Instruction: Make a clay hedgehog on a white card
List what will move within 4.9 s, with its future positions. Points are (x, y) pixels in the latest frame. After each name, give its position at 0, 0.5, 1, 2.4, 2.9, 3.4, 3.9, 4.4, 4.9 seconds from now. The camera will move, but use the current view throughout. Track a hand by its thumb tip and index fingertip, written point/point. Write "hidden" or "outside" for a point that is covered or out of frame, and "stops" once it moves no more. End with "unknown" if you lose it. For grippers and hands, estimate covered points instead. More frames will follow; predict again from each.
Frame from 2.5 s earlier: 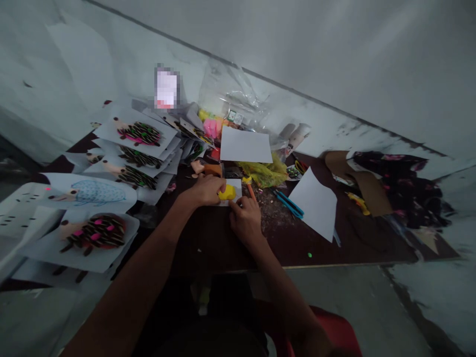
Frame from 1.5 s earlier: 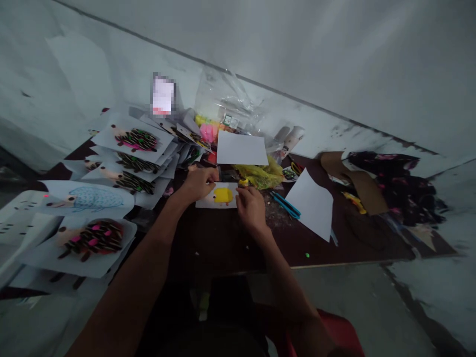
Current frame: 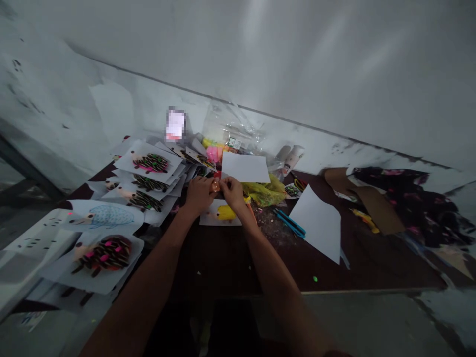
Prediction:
left hand: (215, 191)/(217, 182) (215, 189)/(218, 182) (218, 192)/(221, 184) (221, 178)/(221, 177) (229, 179)/(225, 187) (228, 179)/(226, 189) (225, 183)/(222, 185) (226, 184)/(221, 186) (229, 185)/(224, 190)
right hand: (221, 181)/(219, 184) (225, 181)/(222, 185) (222, 187)/(217, 183) (230, 177)/(230, 182) (222, 183)/(229, 185) (222, 185)/(229, 184) (231, 185)/(230, 186) (230, 184)/(230, 189) (224, 191)/(223, 192)

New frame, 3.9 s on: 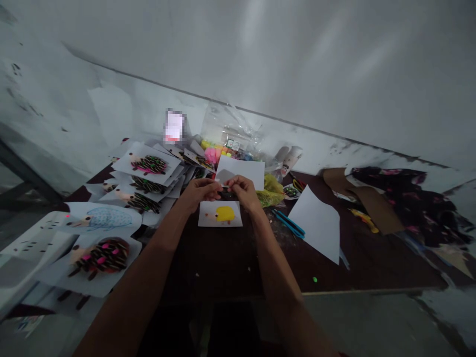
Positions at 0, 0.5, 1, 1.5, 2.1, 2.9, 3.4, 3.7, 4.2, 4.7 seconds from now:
left hand: (223, 184)/(220, 186) (223, 185)/(219, 187) (227, 186)/(222, 191) (209, 197)/(214, 197) (204, 203)/(212, 200) (204, 204)/(213, 201) (204, 205)/(213, 201) (203, 212)/(212, 204) (204, 222)/(215, 205) (205, 224)/(214, 205)
right hand: (229, 186)/(228, 187) (228, 185)/(228, 190) (222, 193)/(221, 194) (227, 214)/(225, 217) (224, 222)/(223, 225) (222, 222)/(223, 224) (226, 227)/(221, 224) stops

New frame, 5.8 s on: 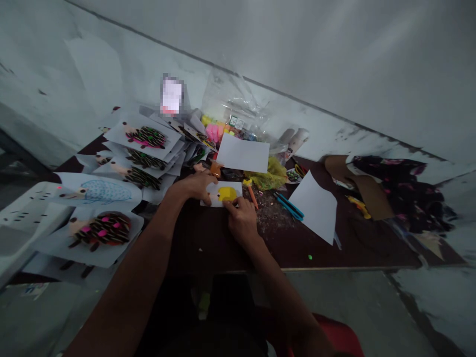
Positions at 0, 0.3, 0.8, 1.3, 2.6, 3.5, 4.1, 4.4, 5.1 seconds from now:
right hand: (230, 208)/(221, 202) (235, 207)/(226, 200) (240, 207)/(229, 201) (245, 197)/(241, 198) (245, 174)/(240, 174) (237, 177)/(231, 176) (237, 169)/(234, 168) (233, 175)/(230, 171) (238, 171)/(234, 165)

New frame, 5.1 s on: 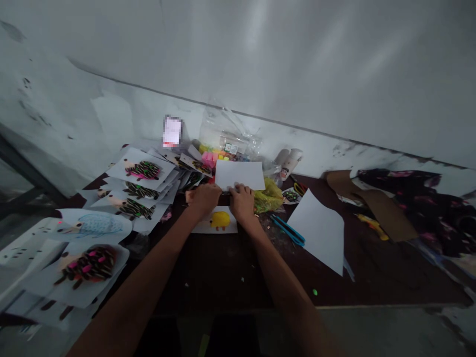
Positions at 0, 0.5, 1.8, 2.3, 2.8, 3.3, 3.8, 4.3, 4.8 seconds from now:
black clay in clear wrapper: (222, 197) (216, 188) (210, 191) (210, 191) (210, 192) (209, 192) (208, 192) (207, 190) (208, 188)
left hand: (219, 192)/(219, 197) (219, 186)/(217, 185) (215, 186)/(208, 188) (216, 193)/(211, 187) (218, 195)/(212, 192) (218, 197)/(212, 194) (218, 196)/(214, 194) (214, 193)/(210, 187) (214, 193)/(213, 183)
right hand: (231, 194)/(228, 189) (224, 186)/(223, 190) (218, 192)/(226, 194) (218, 195)/(218, 197) (218, 197)/(216, 196) (217, 198)/(214, 199) (218, 197)/(215, 199) (224, 190)/(223, 195) (230, 200)/(232, 204)

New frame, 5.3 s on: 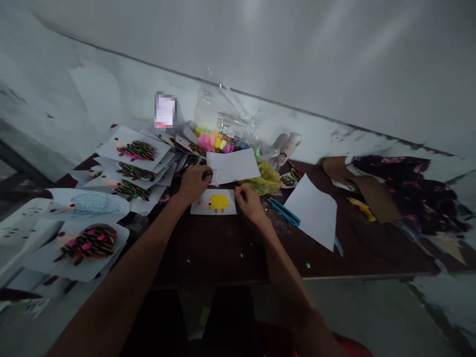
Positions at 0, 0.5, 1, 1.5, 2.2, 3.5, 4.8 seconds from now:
black clay in clear wrapper: (208, 175) (207, 177) (208, 176) (207, 180) (208, 189) (209, 193) (209, 193)
left hand: (209, 176)/(212, 172) (209, 177)/(211, 174) (212, 179)/(217, 178) (211, 177)/(212, 181) (209, 190)/(216, 192) (204, 211)/(216, 195) (205, 212)/(216, 196)
right hand: (235, 193)/(235, 197) (235, 201)/(232, 201) (230, 201)/(230, 204) (231, 201)/(230, 203) (230, 204)/(228, 204) (234, 208)/(228, 203) (233, 211)/(228, 204)

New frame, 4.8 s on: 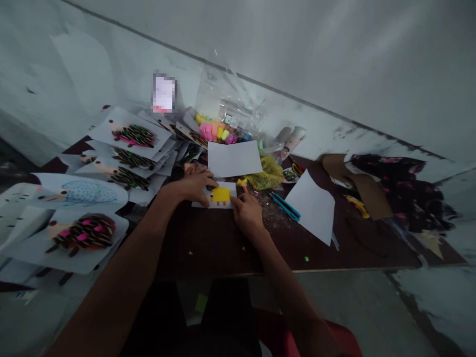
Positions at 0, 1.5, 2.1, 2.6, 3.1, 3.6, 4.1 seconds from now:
black clay in clear wrapper: (210, 185) (210, 187) (209, 189) (210, 188) (210, 179) (218, 148) (217, 142)
blank white card: (234, 159) (234, 159) (234, 159) (234, 159) (234, 159) (234, 158) (247, 134)
left hand: (206, 204)/(218, 189) (206, 206)/(218, 191) (206, 204)/(217, 191) (206, 204)/(217, 191) (203, 177)/(215, 176) (214, 152)/(222, 146) (211, 144)/(218, 140)
right hand: (235, 204)/(229, 197) (239, 204)/(232, 199) (239, 207)/(230, 202) (241, 204)/(231, 198) (243, 199)/(235, 192) (253, 168)/(255, 157) (269, 143)/(264, 144)

